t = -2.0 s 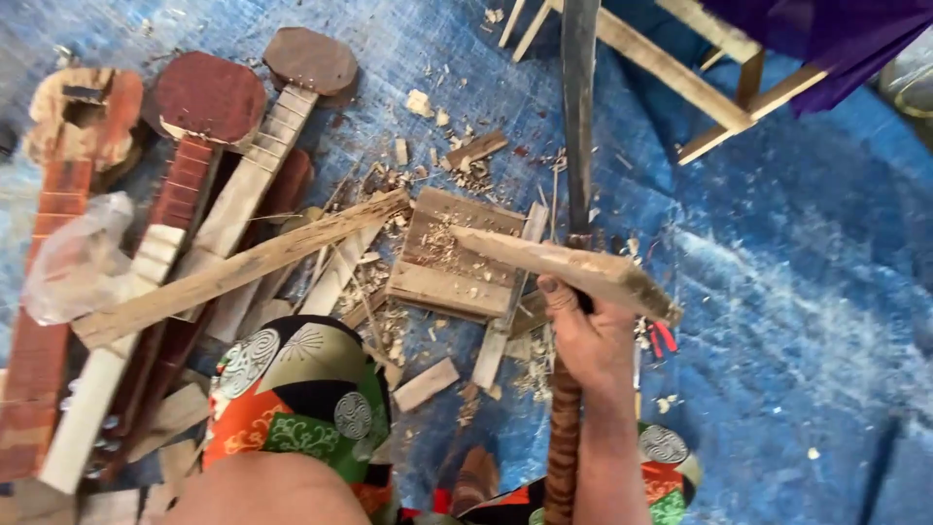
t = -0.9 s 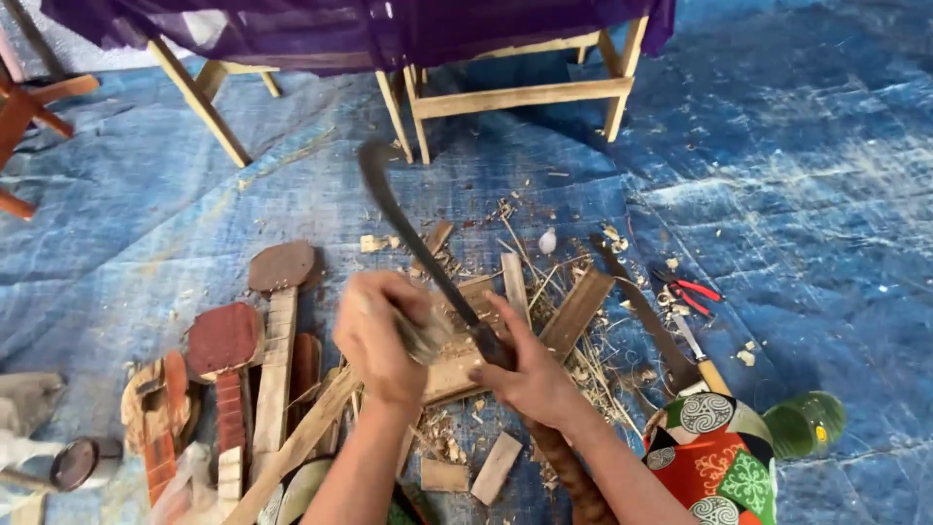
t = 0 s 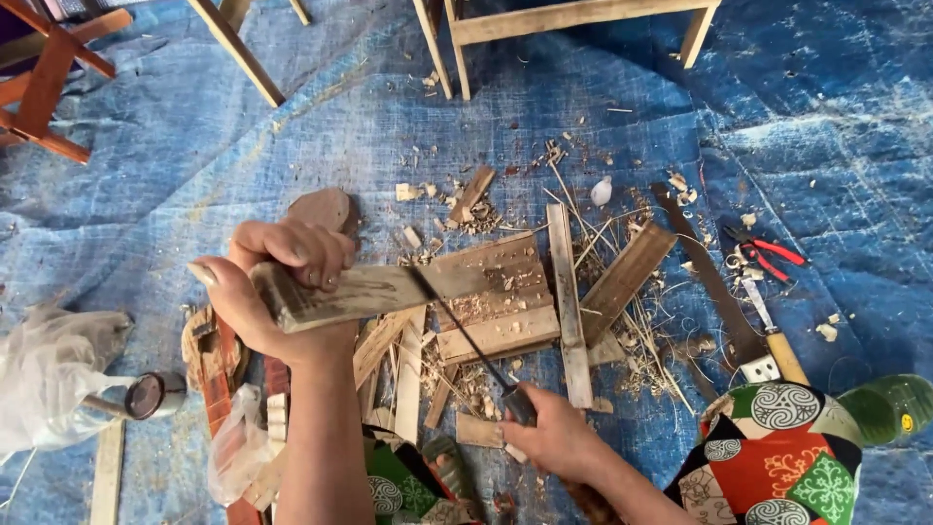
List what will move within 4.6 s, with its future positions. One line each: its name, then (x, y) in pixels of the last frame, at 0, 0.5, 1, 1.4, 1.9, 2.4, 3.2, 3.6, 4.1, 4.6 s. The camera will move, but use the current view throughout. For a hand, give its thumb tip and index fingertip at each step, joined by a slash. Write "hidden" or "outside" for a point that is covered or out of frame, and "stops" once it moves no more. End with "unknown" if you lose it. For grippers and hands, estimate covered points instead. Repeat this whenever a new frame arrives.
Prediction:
pale tapered wooden plank: (382, 289) (377, 283) (366, 286) (361, 279) (354, 283) (352, 277) (356, 283) (344, 283) (325, 255) (395, 249)
hooked machete with long wooden handle: (513, 397) (514, 378) (521, 382) (517, 381) (507, 397) (503, 402) (508, 376) (508, 372) (527, 353) (515, 364)
left hand: (196, 267)/(288, 269) (194, 250)/(290, 259) (187, 247)/(282, 259) (186, 232)/(280, 249) (186, 230)/(271, 246) (190, 224)/(279, 246) (182, 221)/(269, 242) (160, 227)/(251, 241) (213, 270)/(207, 192) (312, 212)/(298, 180)
right hand: (501, 428)/(512, 420) (504, 413)/(513, 408) (506, 407)/(517, 401) (501, 406)/(512, 401) (498, 428)/(507, 419) (491, 444)/(502, 431) (495, 397)/(507, 394) (495, 395)/(506, 392) (511, 380)/(520, 377) (497, 403)/(505, 380)

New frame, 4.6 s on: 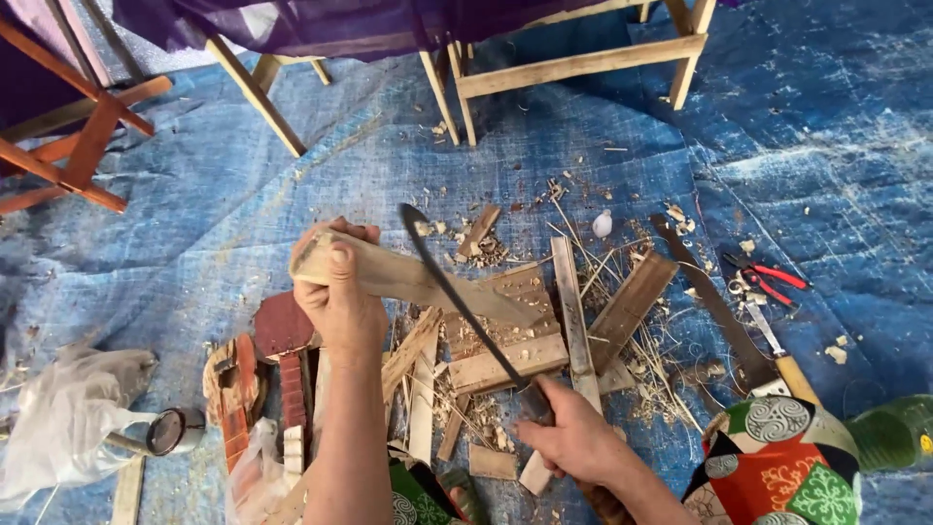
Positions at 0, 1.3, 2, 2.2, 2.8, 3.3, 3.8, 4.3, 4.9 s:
pale tapered wooden plank: (413, 283) (413, 281) (410, 290) (377, 294) (371, 296) (342, 273) (464, 278) (640, 267) (614, 359)
hooked machete with long wooden handle: (528, 391) (558, 403) (577, 414) (537, 422) (526, 414) (637, 376) (631, 386) stops
left hand: (342, 252)/(329, 226) (364, 248)/(342, 231) (355, 247)/(318, 215) (307, 241)/(245, 224) (313, 256)/(294, 242) (219, 257)/(231, 233) (279, 242)/(302, 216) (496, 262)/(454, 238) (600, 400)/(609, 374)
right hand: (512, 430)/(518, 407) (544, 432)/(554, 428) (558, 427)/(565, 425) (529, 446)/(536, 438) (516, 442)/(521, 433) (629, 391)/(637, 389) (725, 326)/(675, 307) (855, 301)/(821, 283) (679, 353)/(662, 337)

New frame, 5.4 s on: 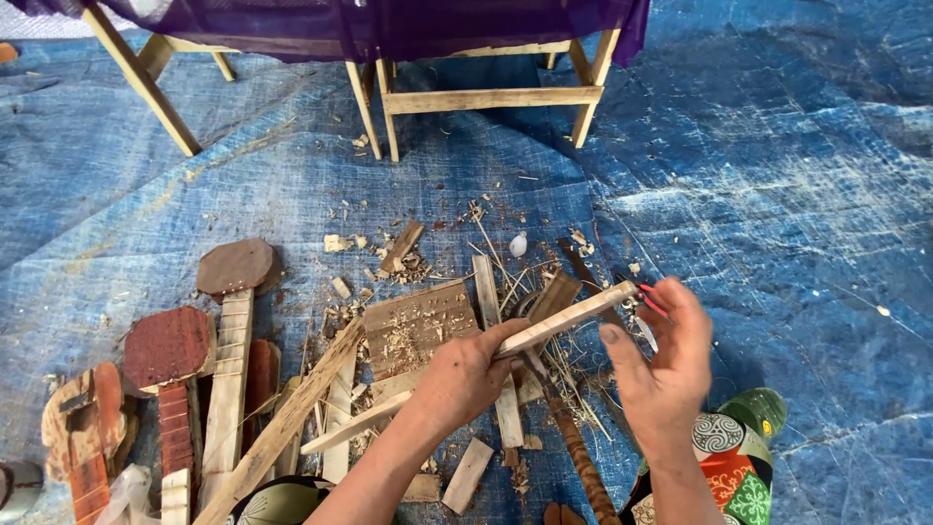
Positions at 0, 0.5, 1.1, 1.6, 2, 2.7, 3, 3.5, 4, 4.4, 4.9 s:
pale tapered wooden plank: (488, 354) (453, 299) (326, 287) (415, 309) (435, 333) (498, 412) (514, 429) (534, 468) (510, 461) stops
hooked machete with long wooden handle: (553, 397) (553, 397) (557, 390) (595, 435) (618, 463) (591, 489) (597, 504) (616, 523) (612, 524) outside outside
left hand: (509, 363)/(520, 323) (469, 323)/(473, 295) (353, 280)/(349, 243) (449, 311)/(447, 290) (459, 343)/(458, 314) (526, 396)/(500, 367) (540, 415)/(517, 383) (558, 451)/(537, 412) (538, 465)/(545, 420) (516, 470)/(541, 428) (527, 468)/(550, 429)
right hand: (602, 334)/(659, 283) (575, 342)/(583, 344) (559, 401)/(546, 400) (611, 443)/(571, 426) (622, 477)/(573, 391) (569, 510)/(528, 395) outside/(534, 430) outside/(551, 439) outside/(543, 438) stops

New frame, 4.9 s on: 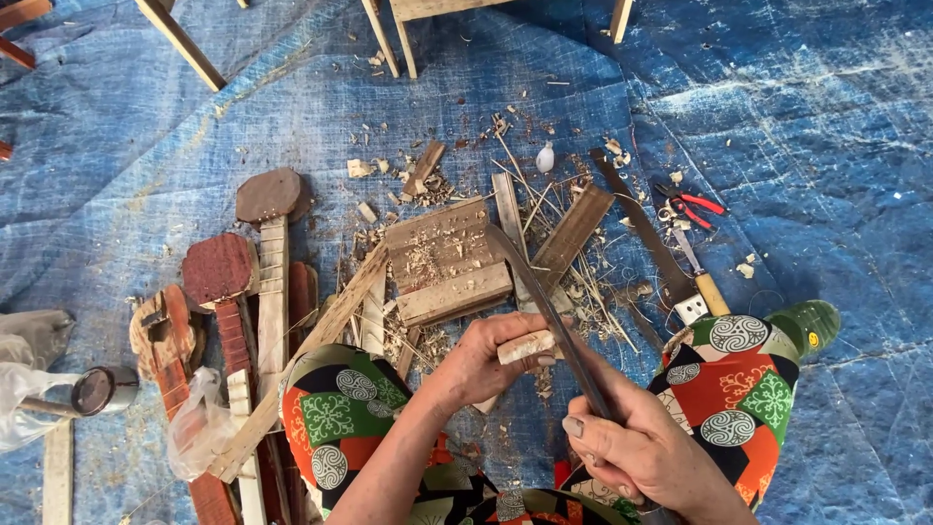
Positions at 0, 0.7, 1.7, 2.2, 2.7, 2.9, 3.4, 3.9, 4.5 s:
pale tapered wooden plank: (522, 350) (511, 351) (506, 343) (501, 342) (490, 347) (485, 337) (482, 312) (477, 309) (472, 304)
hooked machete with long wooden handle: (599, 407) (587, 409) (579, 398) (577, 398) (575, 399) (563, 385) (554, 374) (552, 379) (534, 376)
left hand: (541, 363)/(563, 326) (538, 366)/(559, 331) (531, 362)/(548, 324) (528, 361)/(547, 322) (512, 358)/(537, 316) (513, 350)/(530, 311) (503, 341)/(479, 280) (473, 320)/(462, 300) (468, 321)/(455, 301)
right hand: (573, 420)/(556, 334) (562, 433)/(542, 332) (559, 431)/(536, 327) (548, 424)/(535, 321) (537, 415)/(528, 311) (540, 415)/(524, 311) (535, 401)/(520, 309) (532, 398)/(505, 329) (522, 409)/(485, 352)

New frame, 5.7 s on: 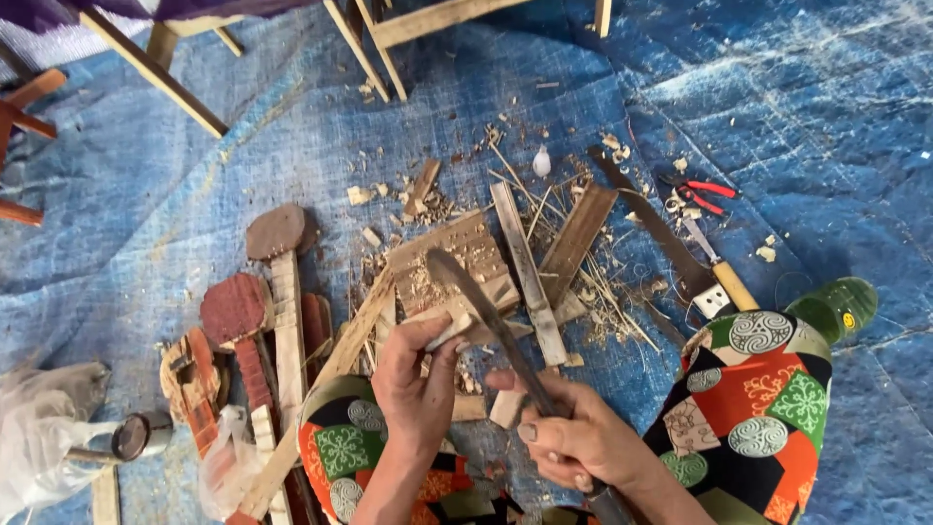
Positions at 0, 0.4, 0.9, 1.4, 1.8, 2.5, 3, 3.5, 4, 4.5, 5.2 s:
hooked machete with long wooden handle: (545, 407) (541, 400) (555, 414) (551, 408) (541, 393) (543, 399) (544, 402) (544, 406) (553, 390) (534, 386) (523, 388)
left hand: (459, 339)/(444, 324) (462, 334)/(447, 318) (464, 331)/(449, 319) (460, 328)/(445, 317) (458, 326)/(445, 313) (458, 322)/(442, 312) (457, 320)/(444, 308) (458, 324)/(444, 310) (444, 323)/(432, 306) (442, 327)/(430, 309) (421, 319)/(406, 304)
right hand: (529, 433)/(490, 381) (519, 419)/(490, 372) (527, 439)/(498, 378) (532, 436)/(497, 379) (524, 415)/(494, 374) (525, 427)/(501, 374) (525, 413)/(505, 372) (524, 424)/(501, 374) (533, 407)/(517, 375) (513, 407)/(495, 376) (508, 406)/(488, 378)

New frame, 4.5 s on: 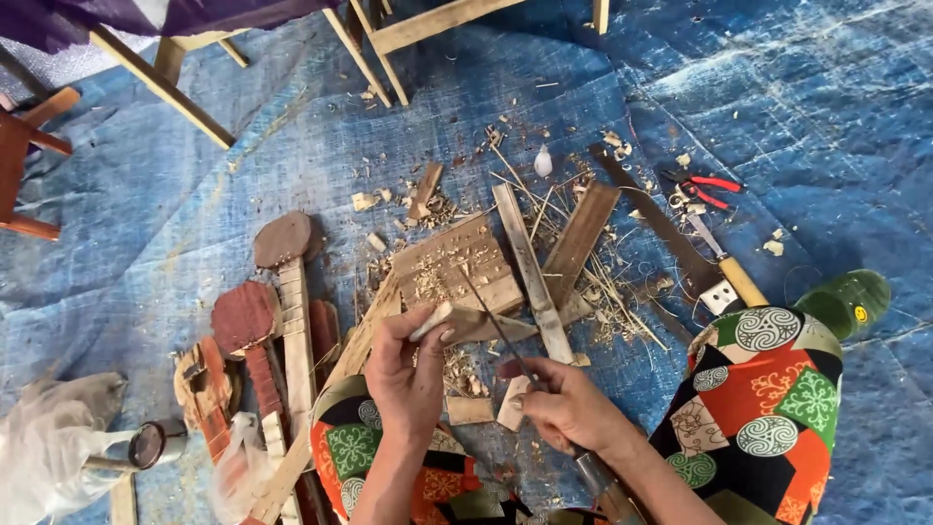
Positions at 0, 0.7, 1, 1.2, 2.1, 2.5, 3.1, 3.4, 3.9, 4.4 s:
pale tapered wooden plank: (464, 324) (454, 321) (458, 314) (451, 323) (464, 321) (455, 335) (455, 366) (456, 377) (448, 379) (451, 387)
hooked machete with long wooden handle: (539, 389) (529, 391) (523, 394) (535, 392) (533, 383) (559, 369) (492, 436) (498, 444) (498, 446) (510, 424)
left hand: (443, 333)/(430, 316) (422, 326)/(406, 311) (428, 324)/(410, 307) (427, 326)/(410, 310) (433, 329)/(417, 312) (417, 337)/(397, 310) (389, 395)/(387, 381) (401, 422)/(394, 405) (392, 427)/(386, 412) (402, 425)/(394, 412)
right hand: (518, 411)/(500, 380) (513, 410)/(493, 382) (504, 415)/(482, 380) (514, 409)/(493, 378) (516, 402)/(497, 376) (543, 387)/(526, 358) (501, 440)/(498, 445) (501, 446)/(501, 454) (503, 464)/(499, 462) (503, 440)/(509, 449)

